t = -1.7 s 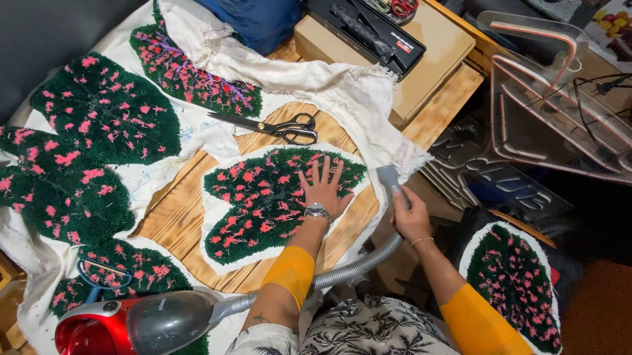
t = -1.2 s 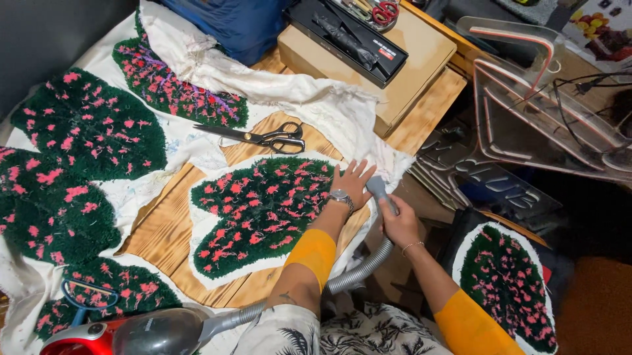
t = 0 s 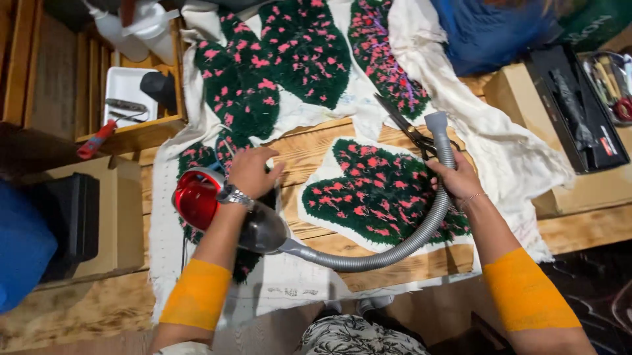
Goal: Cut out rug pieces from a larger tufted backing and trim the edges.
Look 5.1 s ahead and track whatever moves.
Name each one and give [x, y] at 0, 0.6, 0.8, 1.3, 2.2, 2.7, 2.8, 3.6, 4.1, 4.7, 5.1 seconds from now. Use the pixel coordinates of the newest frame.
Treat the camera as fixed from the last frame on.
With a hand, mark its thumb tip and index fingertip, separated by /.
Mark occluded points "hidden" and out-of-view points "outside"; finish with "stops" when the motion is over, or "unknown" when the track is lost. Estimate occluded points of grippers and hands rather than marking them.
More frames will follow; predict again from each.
red handheld vacuum with grey hose: [247, 219] [241, 219] [240, 213] [219, 185] stops
cut-out green and pink leaf rug piece: [380, 197] [380, 197] [380, 197] [380, 197] [389, 200] [388, 203] [390, 205] [389, 212] [439, 243] outside outside
left hand: [283, 164]/[277, 156] [208, 188]/[222, 182] [201, 192]/[213, 183] [176, 187]/[188, 172] [317, 184]/[310, 177] [321, 185]/[312, 183] [321, 185]/[312, 181] [327, 184]/[330, 183] [389, 187]/[393, 184] outside outside
right hand: [428, 163]/[435, 153] [402, 151]/[411, 138] [426, 122]/[440, 119] [452, 155]/[453, 154] [475, 205]/[479, 207] [480, 220]/[481, 218] [481, 224]/[485, 223] [488, 234]/[479, 234] [559, 318]/[548, 306] outside outside

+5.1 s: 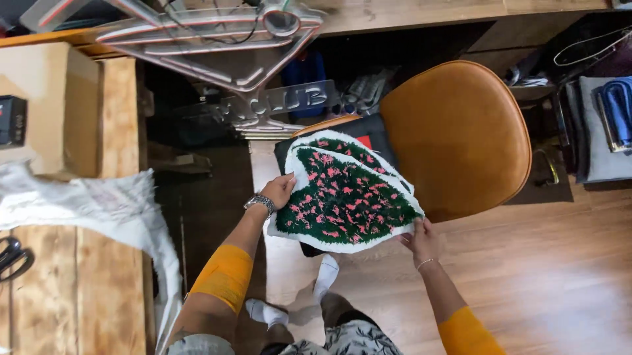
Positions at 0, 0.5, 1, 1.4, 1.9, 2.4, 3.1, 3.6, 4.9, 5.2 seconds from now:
cut-out green and pink leaf rug piece: [344, 200] [363, 177] [341, 179] [352, 178] [348, 177] [348, 176] [351, 179] [332, 204] hidden hidden
large white backing cloth with tufted leaves: [79, 202] [79, 202] [79, 202] [79, 202] [79, 202] [79, 202] [79, 202] [79, 202] outside outside
left hand: [295, 180]/[297, 178] [331, 217]/[324, 211] [394, 234]/[401, 235] [339, 227]/[332, 228] [329, 223]/[331, 224] [328, 223]/[330, 224] [348, 233]/[349, 233] [201, 269]/[217, 274] outside outside
right hand: [418, 218]/[412, 215] [400, 117]/[396, 112] [305, 126]/[302, 124] [413, 170]/[416, 171] [413, 190]/[411, 192] [412, 179]/[404, 184] [418, 171]/[420, 167] [326, 172]/[327, 171] [102, 266]/[136, 261] [41, 270]/[67, 268]

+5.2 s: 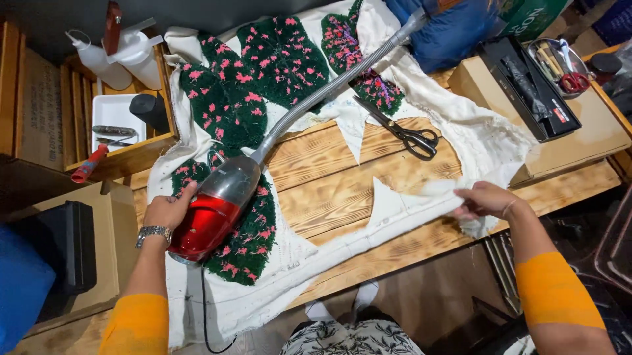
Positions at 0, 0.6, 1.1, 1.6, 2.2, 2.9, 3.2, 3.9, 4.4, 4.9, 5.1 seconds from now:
red handheld vacuum with grey hose: [219, 202] [221, 189] [260, 226] [283, 220] [277, 230] [276, 228] [239, 225] [148, 230] [137, 234] [152, 235] [160, 236]
large white backing cloth with tufted leaves: [286, 123] [278, 127] [278, 127] [278, 127] [278, 127] [278, 127] [278, 127] [278, 127] [274, 136] [276, 131] [284, 132]
left hand: [194, 187]/[181, 216] [182, 185]/[181, 206] [215, 210]/[207, 219] [265, 209]/[247, 206] [263, 213]/[246, 211] [261, 220]/[240, 222] [214, 227]/[190, 233] [123, 254]/[111, 264] [105, 252]/[91, 266] [121, 253]/[105, 262] [142, 253]/[124, 263]
right hand: [458, 191]/[457, 205] [428, 123]/[409, 145] [394, 131]/[393, 138] [453, 163]/[454, 169] [431, 178]/[438, 173] [410, 201]/[407, 189] [459, 140]/[459, 146] [319, 100]/[317, 89] [285, 237]/[294, 238] [340, 234]/[345, 232] [355, 230]/[360, 227]

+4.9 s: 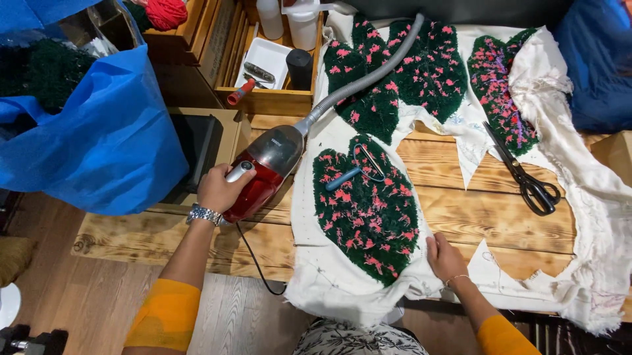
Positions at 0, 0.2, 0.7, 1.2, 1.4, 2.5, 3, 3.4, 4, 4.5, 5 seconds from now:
large white backing cloth with tufted leaves: [407, 118] [413, 122] [421, 123] [425, 123] [427, 118] [424, 102] stops
large black scissors: [520, 176] [520, 176] [520, 176] [520, 176] [520, 176] [549, 152] [548, 161] [587, 154] [538, 139] [510, 136] [495, 128]
left hand: [253, 172]/[235, 175] [264, 179]/[244, 182] [269, 185]/[245, 185] [365, 208]/[355, 192] [448, 254]/[432, 222] [439, 263]/[410, 216] [429, 221]/[400, 195] [482, 213]/[456, 174] [448, 233]/[432, 192] [440, 162]/[422, 145] [422, 147]/[399, 129]
right hand: [429, 240]/[432, 240] [445, 242]/[449, 242] [467, 228]/[473, 232] [465, 249]/[474, 238] [488, 267]/[482, 251] [534, 180]/[545, 165] [531, 194]/[536, 178] [549, 189]/[553, 190] [508, 169]/[514, 181] [486, 166]/[486, 178] [479, 169]/[487, 179]

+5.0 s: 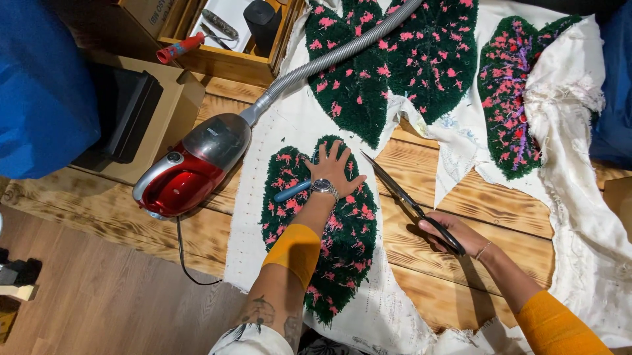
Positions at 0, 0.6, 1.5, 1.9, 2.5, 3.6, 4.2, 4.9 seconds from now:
large black scissors: [411, 204] [403, 213] [399, 199] [403, 197] [394, 181] [397, 152] [395, 135] [389, 117]
right hand: [420, 223]/[430, 236] [410, 232]/[412, 246] [405, 214]/[414, 230] [412, 215]/[417, 229] [404, 199]/[415, 214] [414, 166]/[427, 181] [416, 145]/[427, 157] [410, 123]/[428, 128]

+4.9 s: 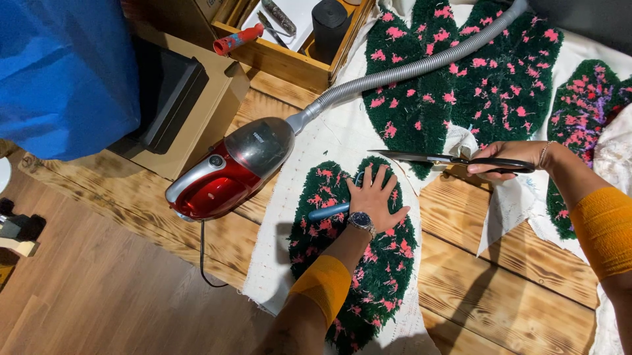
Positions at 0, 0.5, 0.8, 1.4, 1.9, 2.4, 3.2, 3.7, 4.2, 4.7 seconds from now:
large black scissors: [449, 160] [450, 152] [444, 149] [449, 146] [442, 143] [432, 142] [420, 154] [414, 157] [417, 156] [409, 147]
left hand: [407, 209]/[391, 175] [408, 210]/[393, 175] [408, 210]/[393, 176] [406, 197]/[374, 164] [408, 201]/[379, 166] [407, 202]/[381, 166] [369, 185]/[345, 165] [317, 200]/[308, 181] [304, 209]/[300, 188] [305, 210]/[299, 188]
right hand: [469, 168]/[488, 176] [470, 158]/[472, 167] [467, 154]/[465, 160] [471, 148]/[475, 155] [461, 146]/[465, 151] [454, 144]/[456, 149] [443, 160]/[447, 168] [437, 162]/[434, 168] [436, 158]/[435, 163] [429, 149]/[439, 154]

